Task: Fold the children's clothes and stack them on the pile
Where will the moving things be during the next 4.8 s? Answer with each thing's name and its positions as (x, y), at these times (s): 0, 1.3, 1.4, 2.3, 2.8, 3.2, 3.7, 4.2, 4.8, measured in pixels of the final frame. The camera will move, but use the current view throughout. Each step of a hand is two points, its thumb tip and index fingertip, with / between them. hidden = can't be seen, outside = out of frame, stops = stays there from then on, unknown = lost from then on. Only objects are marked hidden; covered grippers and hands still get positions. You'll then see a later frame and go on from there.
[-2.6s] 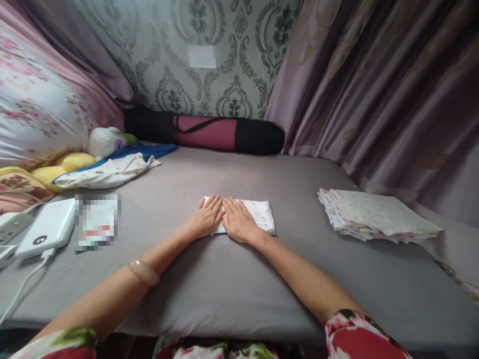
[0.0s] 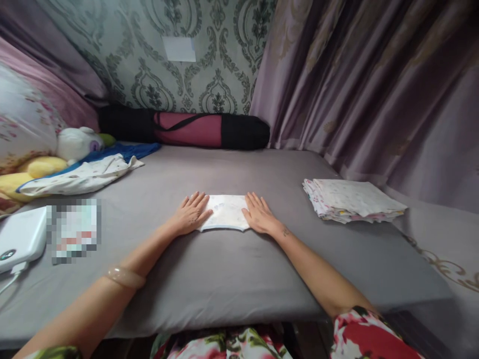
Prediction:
folded white garment with blue trim: (225, 212) (244, 207) (264, 200) (388, 187) (374, 191) (366, 191) (362, 193) (371, 191) (317, 183)
left hand: (211, 211)/(208, 197) (218, 190)/(208, 192) (234, 183)/(224, 184) (348, 179)/(339, 177) (339, 190)/(332, 188) (328, 192)/(320, 182) (222, 189)/(219, 184) (202, 188)/(200, 183) (201, 186)/(198, 181)
right hand: (244, 209)/(246, 197) (263, 210)/(263, 210) (277, 205)/(277, 206) (402, 188)/(396, 185) (398, 190)/(393, 187) (369, 183)/(370, 183) (355, 178)/(354, 176) (333, 185)/(329, 179) (268, 186)/(269, 178)

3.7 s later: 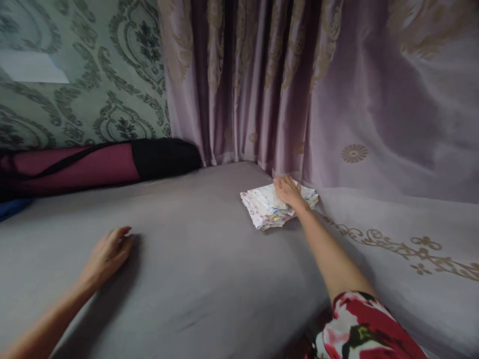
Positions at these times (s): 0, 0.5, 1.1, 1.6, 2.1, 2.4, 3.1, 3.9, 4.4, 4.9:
folded white garment with blue trim: (278, 197) (266, 199) (134, 267) stops
white printed long-sleeve baby shirt: outside outside outside outside outside outside outside (15, 240) (75, 229) (71, 237)
left hand: (136, 238)/(134, 231) (103, 248)/(103, 240) (101, 246)/(100, 237) (30, 318)/(45, 298) outside outside outside outside (23, 165)/(29, 152) (0, 199)/(8, 171)
right hand: (275, 181)/(277, 179) (262, 192)/(260, 186) (200, 213)/(202, 202) (160, 232)/(166, 219) (158, 232)/(166, 219) (158, 231)/(166, 219) (158, 231)/(165, 219) (160, 231)/(162, 222) (97, 232)/(105, 215) (119, 224)/(118, 223)

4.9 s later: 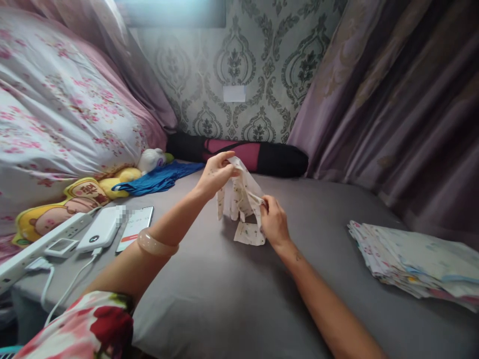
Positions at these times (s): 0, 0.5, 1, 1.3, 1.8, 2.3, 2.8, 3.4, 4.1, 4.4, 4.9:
white printed long-sleeve baby shirt: (242, 198) (260, 204) (280, 231) (275, 237) (269, 227) (256, 195) (262, 205) (268, 189) (263, 191) (259, 221) (245, 278)
left hand: (237, 168)/(238, 154) (230, 191)/(231, 190) (245, 205)/(244, 210) (247, 205)/(244, 212) (246, 187)/(242, 191) (235, 157)/(232, 160) (240, 165)/(237, 168) (242, 147)/(243, 151) (234, 153)/(234, 153) (195, 191)/(196, 169) (230, 214)/(224, 222)
right hand: (263, 203)/(260, 201) (286, 186)/(286, 188) (310, 196)/(310, 196) (305, 212)/(304, 216) (304, 203)/(303, 207) (302, 178)/(300, 179) (306, 180)/(304, 181) (314, 170)/(309, 171) (307, 161)/(303, 164) (333, 196)/(326, 192) (281, 223)/(283, 231)

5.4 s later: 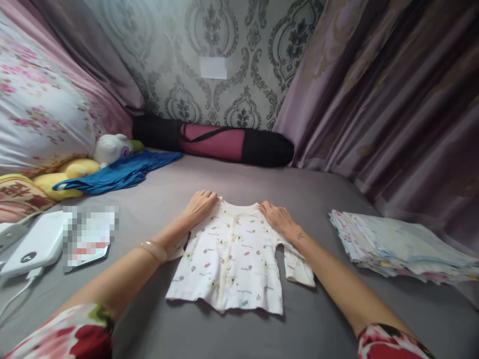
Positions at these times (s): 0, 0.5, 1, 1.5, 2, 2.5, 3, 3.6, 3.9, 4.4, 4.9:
white printed long-sleeve baby shirt: (231, 251) (232, 223) (233, 217) (232, 217) (235, 216) (232, 211) stops
left hand: (218, 200)/(214, 202) (222, 183)/(218, 184) (224, 181)/(222, 181) (234, 196)/(229, 185) (239, 191)/(240, 184) (267, 199)/(271, 196) (272, 201)/(270, 194) (272, 203)/(271, 195) (273, 204)/(271, 194) (275, 206)/(271, 194) (267, 208)/(270, 195)
right hand: (261, 209)/(262, 210) (258, 191)/(260, 191) (259, 187)/(259, 186) (242, 195)/(249, 187) (290, 210)/(291, 218) (287, 219)/(288, 219) (311, 220)/(304, 219) (303, 213)/(304, 214) (307, 206)/(307, 209) (309, 208)/(309, 207) (264, 196)/(264, 191)

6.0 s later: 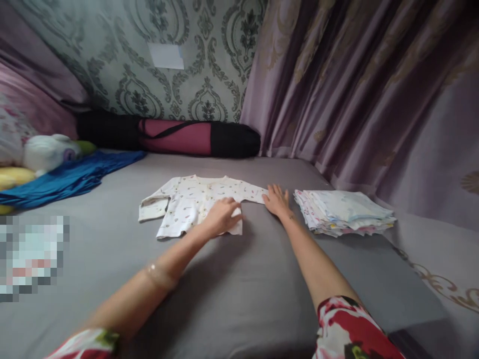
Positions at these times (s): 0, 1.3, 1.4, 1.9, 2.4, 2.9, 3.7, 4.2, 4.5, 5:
white printed long-sleeve baby shirt: (204, 204) (206, 206) (205, 206) (207, 204) (207, 205) (210, 206) (214, 206) (205, 206) stops
left hand: (243, 213)/(240, 207) (251, 241)/(251, 239) (251, 252)/(253, 248) (151, 201)/(144, 199) (141, 189)/(147, 187) (122, 189)/(122, 189) (130, 185)/(124, 183) (149, 220)/(147, 222) (163, 238)/(154, 239) (163, 224)/(158, 225)
right hand: (264, 194)/(267, 187) (239, 199)/(233, 193) (227, 204)/(226, 193) (221, 209)/(225, 197) (216, 207)/(220, 196) (203, 197)/(203, 189) (169, 189)/(177, 180) (212, 189)/(208, 186) (248, 214)/(247, 219) (246, 223)/(247, 226)

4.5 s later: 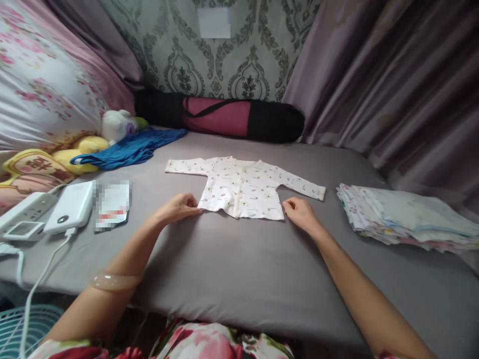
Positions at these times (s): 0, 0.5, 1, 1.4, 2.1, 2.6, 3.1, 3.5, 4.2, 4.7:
left hand: (204, 211)/(196, 210) (204, 199)/(200, 199) (195, 203)/(202, 195) (198, 199)/(192, 207) (226, 205)/(229, 195) (234, 217)/(232, 216) (240, 209)/(237, 214) (231, 214)/(229, 220) (203, 196)/(198, 203) (199, 201)/(194, 209)
right hand: (284, 202)/(282, 207) (281, 211)/(282, 215) (281, 211)/(277, 201) (280, 207)/(276, 208) (247, 216)/(247, 201) (239, 210)/(239, 212) (245, 192)/(252, 203) (237, 205)/(243, 217) (204, 175)/(204, 174) (203, 172)/(202, 173)

